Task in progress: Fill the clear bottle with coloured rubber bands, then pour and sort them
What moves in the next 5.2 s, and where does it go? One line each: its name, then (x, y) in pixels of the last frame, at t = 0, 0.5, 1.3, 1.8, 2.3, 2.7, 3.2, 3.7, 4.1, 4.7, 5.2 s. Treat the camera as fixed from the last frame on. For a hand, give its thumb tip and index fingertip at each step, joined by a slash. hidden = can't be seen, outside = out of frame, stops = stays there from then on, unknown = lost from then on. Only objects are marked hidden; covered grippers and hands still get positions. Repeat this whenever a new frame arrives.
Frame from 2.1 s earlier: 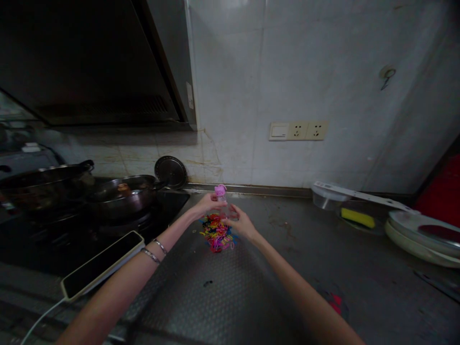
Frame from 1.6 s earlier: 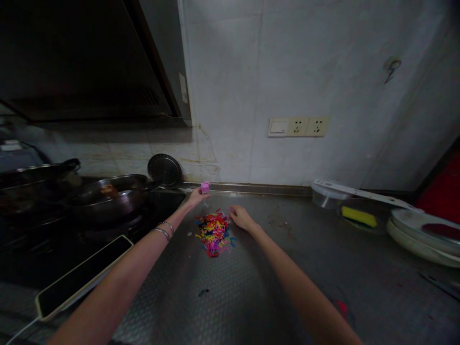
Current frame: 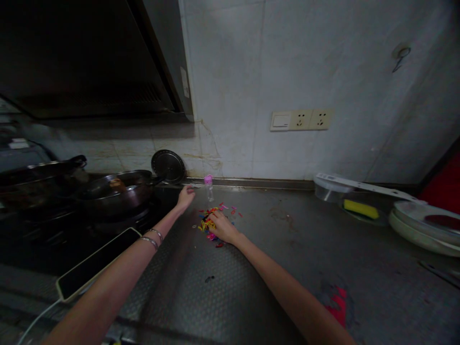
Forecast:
left hand: (194, 195)/(192, 187) (203, 214)/(208, 208) (209, 206)/(210, 207) (210, 226)/(215, 217) (204, 221)/(205, 215) (194, 217)/(191, 218) (204, 233)/(197, 234) (211, 263)/(210, 259) (206, 285)/(205, 290) (213, 231)/(217, 233) (249, 237)/(253, 233)
right hand: (210, 228)/(207, 222) (209, 190)/(209, 197) (217, 210)/(212, 204) (213, 232)/(215, 215) (222, 212)/(220, 210) (220, 210)/(216, 198) (221, 228)/(213, 221) (234, 232)/(225, 229) (231, 236)/(229, 223) (246, 234)/(238, 226) (290, 242)/(284, 240)

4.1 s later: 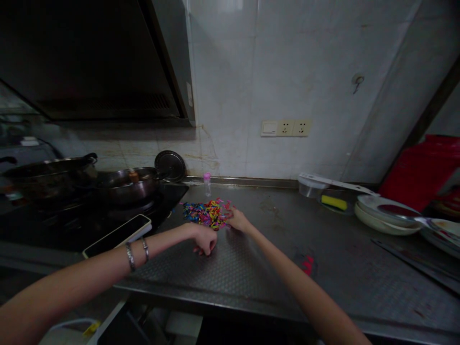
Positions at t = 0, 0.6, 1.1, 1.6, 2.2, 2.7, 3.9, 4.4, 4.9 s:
pile of coloured rubber bands: (208, 214) (207, 218) (206, 213) (206, 213) (206, 213) (206, 213) (209, 213) (210, 212) (224, 206)
left hand: (206, 254)/(205, 257) (212, 216)/(214, 218) (241, 222)/(245, 220) (240, 223)/(246, 219) (240, 222)/(246, 220) (240, 222)/(246, 219) (201, 206)/(205, 206) (207, 211)/(204, 215) (226, 192)/(223, 201)
right hand: (226, 221)/(225, 211) (238, 219)/(232, 214) (273, 225)/(270, 225) (274, 227)/(269, 223) (274, 227)/(268, 223) (273, 227)/(267, 221) (202, 226)/(206, 208) (208, 215)/(207, 211) (229, 196)/(229, 194)

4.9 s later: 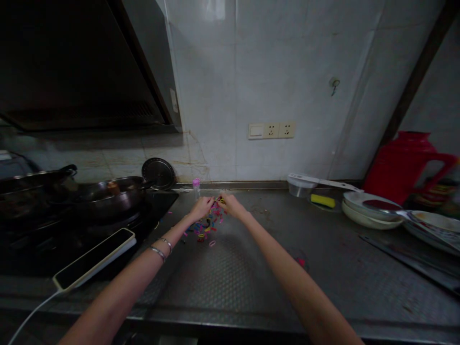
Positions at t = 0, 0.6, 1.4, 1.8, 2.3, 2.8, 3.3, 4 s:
pile of coloured rubber bands: (211, 214) (253, 214) (246, 215) (252, 214) stops
left hand: (214, 198)/(212, 208) (242, 204)/(242, 205) (224, 208)/(231, 205) (176, 210)/(180, 206) (189, 205)/(193, 205) (177, 200)/(182, 199) (175, 197)/(181, 196) (186, 219)/(182, 223)
right hand: (218, 202)/(218, 200) (257, 205)/(255, 199) (251, 207)/(248, 203) (225, 211)/(222, 207) (206, 211)/(207, 209) (189, 225)/(192, 212) (189, 233)/(192, 226) (233, 197)/(233, 196)

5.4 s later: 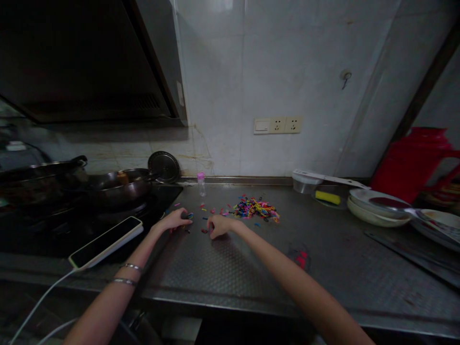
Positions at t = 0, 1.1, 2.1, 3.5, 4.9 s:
right hand: (213, 239)/(208, 231) (255, 204)/(251, 201) (257, 207)/(253, 207) (229, 231)/(223, 226) (229, 211)/(223, 208)

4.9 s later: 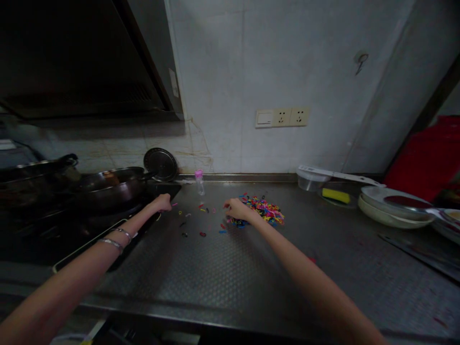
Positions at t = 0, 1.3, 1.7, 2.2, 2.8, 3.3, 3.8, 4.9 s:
left hand: (170, 211)/(169, 210) (161, 214)/(165, 213) (161, 214)/(166, 211) (174, 204)/(176, 205) (180, 205)/(181, 205) (226, 201)/(231, 196) (186, 205)/(190, 204) (193, 217)/(192, 218)
right hand: (229, 212)/(223, 209) (204, 214)/(201, 207) (205, 213)/(200, 210) (203, 204)/(198, 204) (203, 207)/(200, 208) (243, 192)/(239, 191) (222, 206)/(216, 205) (239, 203)/(234, 198)

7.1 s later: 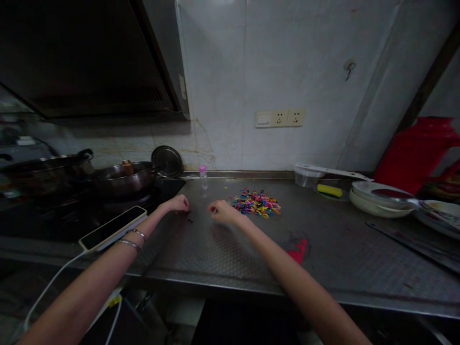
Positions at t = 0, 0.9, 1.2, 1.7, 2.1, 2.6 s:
left hand: (188, 210)/(188, 209) (189, 214)/(187, 214) (212, 205)/(212, 206) (250, 207)/(252, 206) (239, 191)/(235, 199) (228, 190)/(231, 189)
right hand: (213, 216)/(208, 212) (229, 201)/(223, 197) (256, 200)/(254, 194) (256, 193)/(255, 193) (262, 190)/(259, 182) (254, 195)/(250, 192)

